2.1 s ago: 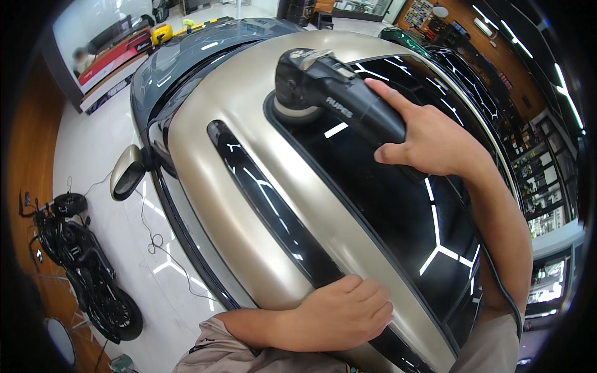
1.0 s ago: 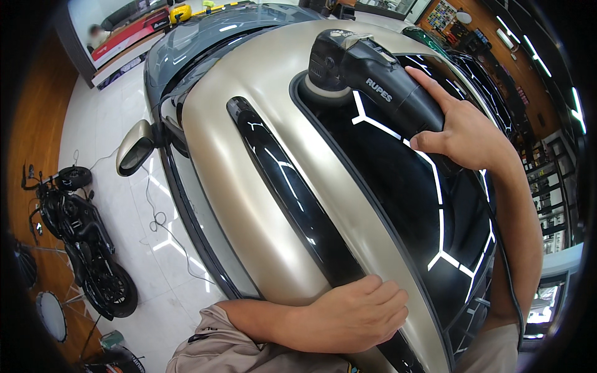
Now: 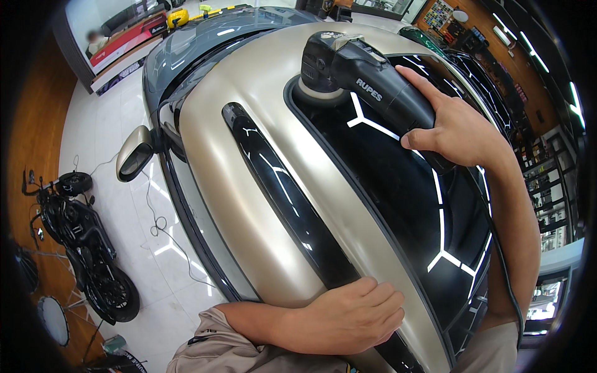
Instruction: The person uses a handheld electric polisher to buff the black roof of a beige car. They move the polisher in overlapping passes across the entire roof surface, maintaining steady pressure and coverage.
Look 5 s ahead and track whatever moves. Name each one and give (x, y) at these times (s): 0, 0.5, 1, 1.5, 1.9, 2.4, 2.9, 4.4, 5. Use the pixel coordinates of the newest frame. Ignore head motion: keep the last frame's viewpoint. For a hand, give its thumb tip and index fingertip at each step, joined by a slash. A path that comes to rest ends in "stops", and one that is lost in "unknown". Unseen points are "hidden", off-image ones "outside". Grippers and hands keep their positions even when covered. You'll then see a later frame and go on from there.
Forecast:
black Rupes electric polisher: (370, 82) (390, 76) (401, 72) (424, 65) (448, 67) (464, 76) (457, 76) (474, 94) (517, 193)
left hand: (392, 322)/(380, 316) (392, 322)/(380, 315) (391, 325)/(379, 316) (384, 325)/(375, 324) (388, 330)/(379, 328) (380, 333)/(376, 325) (377, 326)/(371, 321) (369, 329)/(364, 321) (365, 311)/(357, 309)
right hand: (414, 144)/(404, 71) (424, 133)/(421, 69) (431, 128)/(426, 69) (440, 103)/(440, 60) (455, 90)/(460, 64) (465, 93)/(463, 83) (463, 100)/(467, 79) (474, 121)/(484, 97) (510, 217)/(524, 196)

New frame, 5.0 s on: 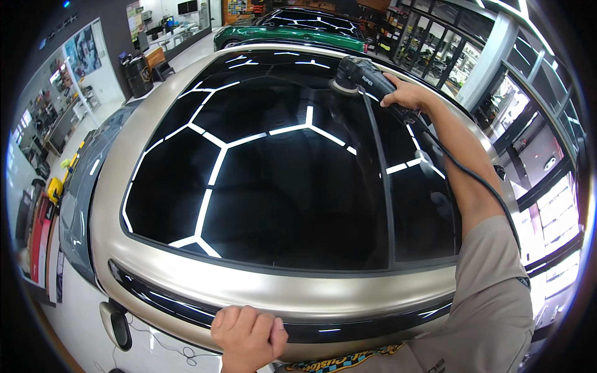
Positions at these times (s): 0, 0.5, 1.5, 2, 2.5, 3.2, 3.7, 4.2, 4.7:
black Rupes electric polisher: (370, 80) (382, 99) (358, 112) (331, 77) (325, 115) (291, 126) (251, 85) (204, 90) (215, 152)
left hand: (279, 319)/(271, 322) (264, 321)/(259, 321) (266, 324)/(261, 328) (269, 322)/(265, 324) (271, 322)/(265, 325) (199, 200)/(190, 189) (136, 127)/(132, 127) (134, 139)/(130, 138) (168, 120)/(176, 121)
right hand: (382, 105)/(382, 74) (406, 136)/(401, 94) (395, 148)/(380, 98) (354, 103)/(346, 65) (368, 149)/(347, 97) (340, 157)/(312, 102) (288, 105)/(270, 64) (229, 110)/(217, 71) (262, 175)/(221, 121)

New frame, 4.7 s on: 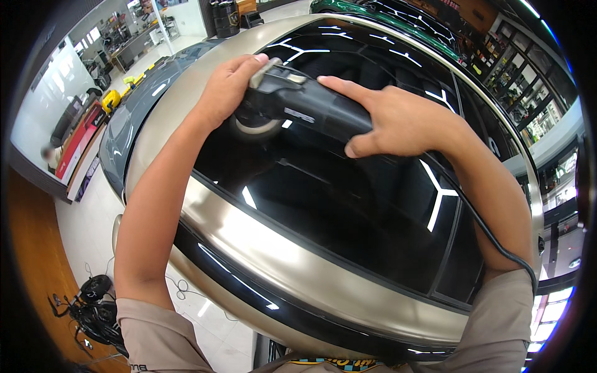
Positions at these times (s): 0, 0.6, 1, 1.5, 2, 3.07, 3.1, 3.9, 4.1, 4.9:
black Rupes electric polisher: (308, 105) (414, 188) (453, 128) (471, 169) (479, 183) (471, 261) (471, 264) (340, 204) (269, 142) (432, 216)
left hand: (265, 54)/(271, 60) (375, 114)/(369, 118) (427, 76)/(420, 81) (461, 114)/(447, 114) (469, 130)/(457, 130) (463, 224)/(454, 208) (462, 226)/(453, 209) (289, 133)/(296, 132) (222, 80)/(238, 84) (418, 136)/(414, 143)
right hand: (355, 148)/(327, 76) (453, 234)/(442, 160) (479, 186)/(473, 123) (492, 222)/(488, 163) (497, 232)/(497, 172) (478, 306)/(490, 248) (477, 308)/(490, 250) (393, 265)/(380, 180) (322, 200)/(295, 118) (447, 277)/(456, 206)

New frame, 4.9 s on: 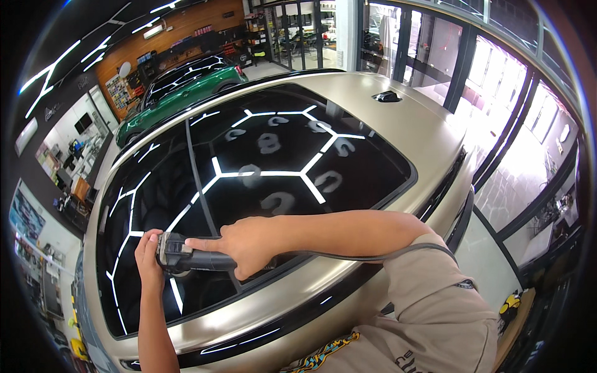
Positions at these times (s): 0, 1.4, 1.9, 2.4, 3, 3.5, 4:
black Rupes electric polisher: (198, 256) (273, 164) (284, 177) (283, 200) (278, 198) (274, 196) (288, 188)
left hand: (152, 234)/(162, 233) (440, 225)/(438, 210) unknown
right hand: (244, 272)/(192, 241) (310, 185)/(283, 141) (333, 198)/(295, 155) (312, 219)/(279, 178) (282, 228)/(258, 195) (307, 223)/(270, 181) (326, 216)/(294, 172)

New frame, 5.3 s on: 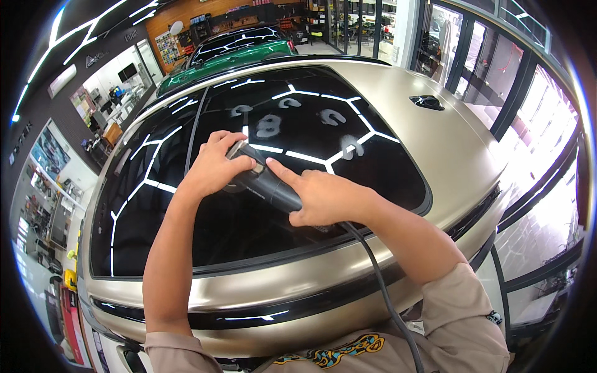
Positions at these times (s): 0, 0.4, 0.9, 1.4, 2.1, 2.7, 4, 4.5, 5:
black Rupes electric polisher: (264, 183) (273, 173) (275, 169) (231, 115) (253, 88) (347, 85) (272, 91) (240, 111) (362, 104)
left hand: (249, 163)/(240, 138) (247, 153)/(241, 136) (247, 138)/(239, 132) (168, 159)/(161, 155) (155, 186)/(149, 181) (146, 193)/(142, 191) (142, 182)/(139, 180) (142, 183)/(139, 181) (149, 185)/(146, 183)
right hand: (295, 216)/(274, 159) (303, 210)/(282, 158) (311, 199)/(284, 146) (255, 138)/(244, 97) (265, 106)/(261, 73) (352, 101)/(352, 72) (286, 113)/(283, 77) (260, 131)/(247, 93) (375, 132)/(375, 94)

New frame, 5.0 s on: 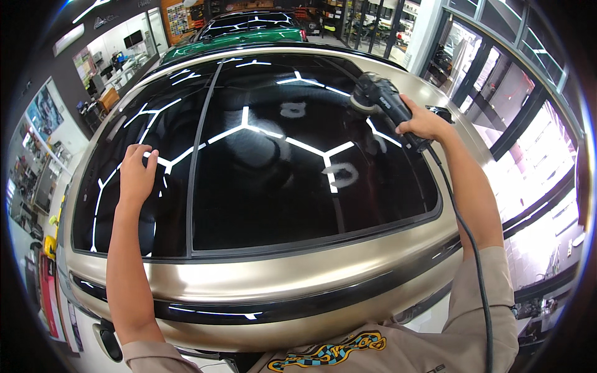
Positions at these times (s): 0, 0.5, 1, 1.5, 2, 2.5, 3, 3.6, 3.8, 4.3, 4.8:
black Rupes electric polisher: (390, 104) (328, 99) (295, 112) (418, 140) (261, 139) (419, 153) (407, 171) (294, 220) (385, 204) (458, 217) (309, 221)
left hand: (153, 152)/(149, 149) (165, 150)/(161, 146) (159, 155)/(153, 152) (160, 157)/(155, 153) (174, 144)/(170, 138) (160, 147)/(160, 146) (185, 149)/(184, 144) (251, 166)/(257, 169) (361, 154)/(356, 155) (455, 181)/(442, 183) (259, 184)/(263, 178)
right hand: (400, 133)/(402, 97) (344, 132)/(342, 85) (324, 150)/(309, 97) (431, 179)/(433, 133) (295, 181)/(276, 123) (431, 198)/(436, 147) (424, 219)/(428, 161) (352, 255)/(315, 201) (418, 245)/(404, 188) (473, 261)/(477, 212) (379, 251)/(335, 200)

